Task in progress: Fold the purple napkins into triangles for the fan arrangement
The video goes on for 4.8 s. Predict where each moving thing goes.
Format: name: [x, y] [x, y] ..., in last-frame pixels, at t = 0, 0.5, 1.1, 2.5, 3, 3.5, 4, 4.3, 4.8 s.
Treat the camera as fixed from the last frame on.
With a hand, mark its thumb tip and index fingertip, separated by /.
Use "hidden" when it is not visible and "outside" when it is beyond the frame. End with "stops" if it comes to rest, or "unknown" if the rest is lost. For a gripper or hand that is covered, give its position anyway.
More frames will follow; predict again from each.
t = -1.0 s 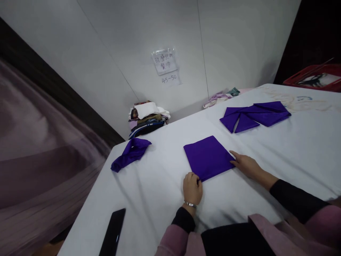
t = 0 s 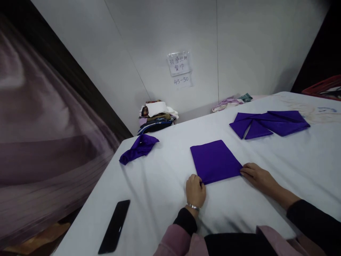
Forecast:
purple napkin folded square: [216, 161] [213, 159] [213, 160] [210, 164] stops
left hand: [199, 185]/[202, 183] [193, 178]/[194, 178] [192, 180]/[195, 179] [190, 176]/[188, 172] [222, 192]/[219, 177] [230, 198]/[223, 179] [231, 203]/[223, 177] [231, 204]/[223, 177] [234, 202]/[224, 177]
right hand: [242, 173]/[239, 172] [238, 173]/[234, 176] [239, 175]/[234, 177] [236, 180]/[233, 183] [237, 184]/[233, 186] [193, 186]/[185, 173] unknown

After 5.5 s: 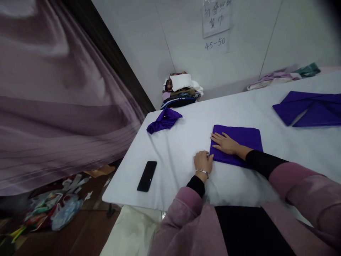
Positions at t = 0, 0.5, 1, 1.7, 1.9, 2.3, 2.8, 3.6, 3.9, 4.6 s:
left hand: [211, 155]/[209, 153] [210, 157]/[212, 156] [220, 148]/[211, 140] [225, 153]/[211, 143] [224, 153]/[211, 143] [223, 153]/[210, 143] [218, 151]/[208, 142] [215, 170]/[209, 156] [212, 145]/[211, 138] [223, 147]/[218, 137]

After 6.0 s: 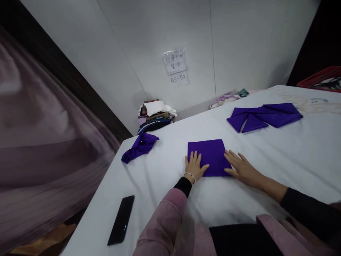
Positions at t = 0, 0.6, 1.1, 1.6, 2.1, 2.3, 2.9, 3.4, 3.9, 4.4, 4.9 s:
right hand: [226, 175]/[222, 158] [223, 143]/[223, 142] [221, 144]/[221, 146] [224, 146]/[219, 141] [220, 144]/[218, 145] [220, 144]/[218, 145] [220, 142]/[218, 145] [220, 141]/[218, 144] [221, 140]/[220, 142] [221, 139]/[220, 142] [224, 142]/[221, 141]

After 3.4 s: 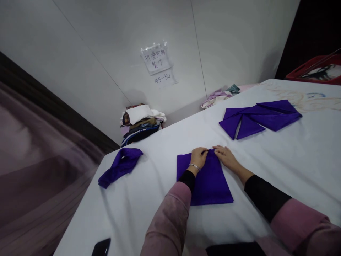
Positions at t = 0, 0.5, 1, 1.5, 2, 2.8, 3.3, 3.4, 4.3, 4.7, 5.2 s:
left hand: [206, 152]/[209, 151] [206, 150]/[209, 147] [210, 153]/[211, 150] [210, 151]/[211, 151] [210, 152]/[209, 153] [210, 154]/[210, 154] [214, 151]/[213, 153] [212, 151]/[214, 153] [189, 182]/[180, 171] [217, 195]/[210, 177] [213, 204]/[210, 186]
right hand: [214, 152]/[213, 156] [215, 152]/[214, 154] [215, 151]/[213, 153] [218, 152]/[215, 150] [217, 152]/[215, 150] [218, 152]/[213, 150] [218, 152]/[214, 149] [218, 152]/[214, 148] [217, 154]/[213, 150] [217, 154]/[213, 150] [228, 182]/[221, 177]

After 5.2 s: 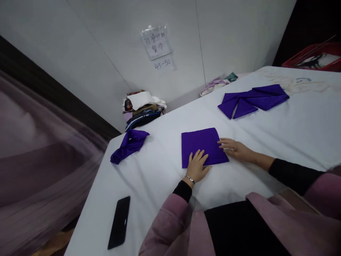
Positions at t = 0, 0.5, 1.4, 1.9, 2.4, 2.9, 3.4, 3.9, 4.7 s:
left hand: [211, 167]/[209, 154] [202, 165]/[205, 158] [205, 167]/[197, 155] [203, 166]/[196, 153] [201, 168]/[195, 156] stops
right hand: [224, 149]/[218, 148] [222, 161]/[216, 161] [230, 172]/[220, 163] [176, 170]/[172, 159] [179, 147]/[175, 142] [178, 142]/[177, 135] [190, 158]/[190, 146] [216, 154]/[216, 141] [205, 161]/[204, 148]

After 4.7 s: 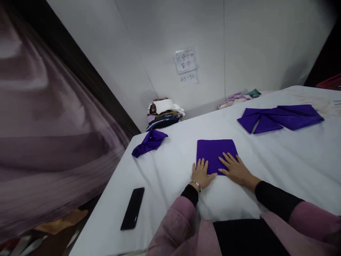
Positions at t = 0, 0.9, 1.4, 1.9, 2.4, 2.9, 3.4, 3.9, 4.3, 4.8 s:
left hand: [216, 173]/[208, 160] [199, 161]/[190, 156] [214, 165]/[210, 156] [217, 166]/[211, 154] [216, 166]/[210, 156] [217, 166]/[211, 155] [216, 166]/[210, 156] [216, 166]/[210, 155] [217, 166]/[210, 155] [220, 172]/[209, 159]
right hand: [220, 170]/[219, 157] [221, 171]/[220, 159] [222, 172]/[220, 159] [196, 161]/[192, 153] [197, 147]/[195, 141] [197, 158]/[192, 153] [194, 144]/[194, 138] [190, 146]/[189, 140] [189, 146]/[188, 139] [190, 153]/[189, 146]

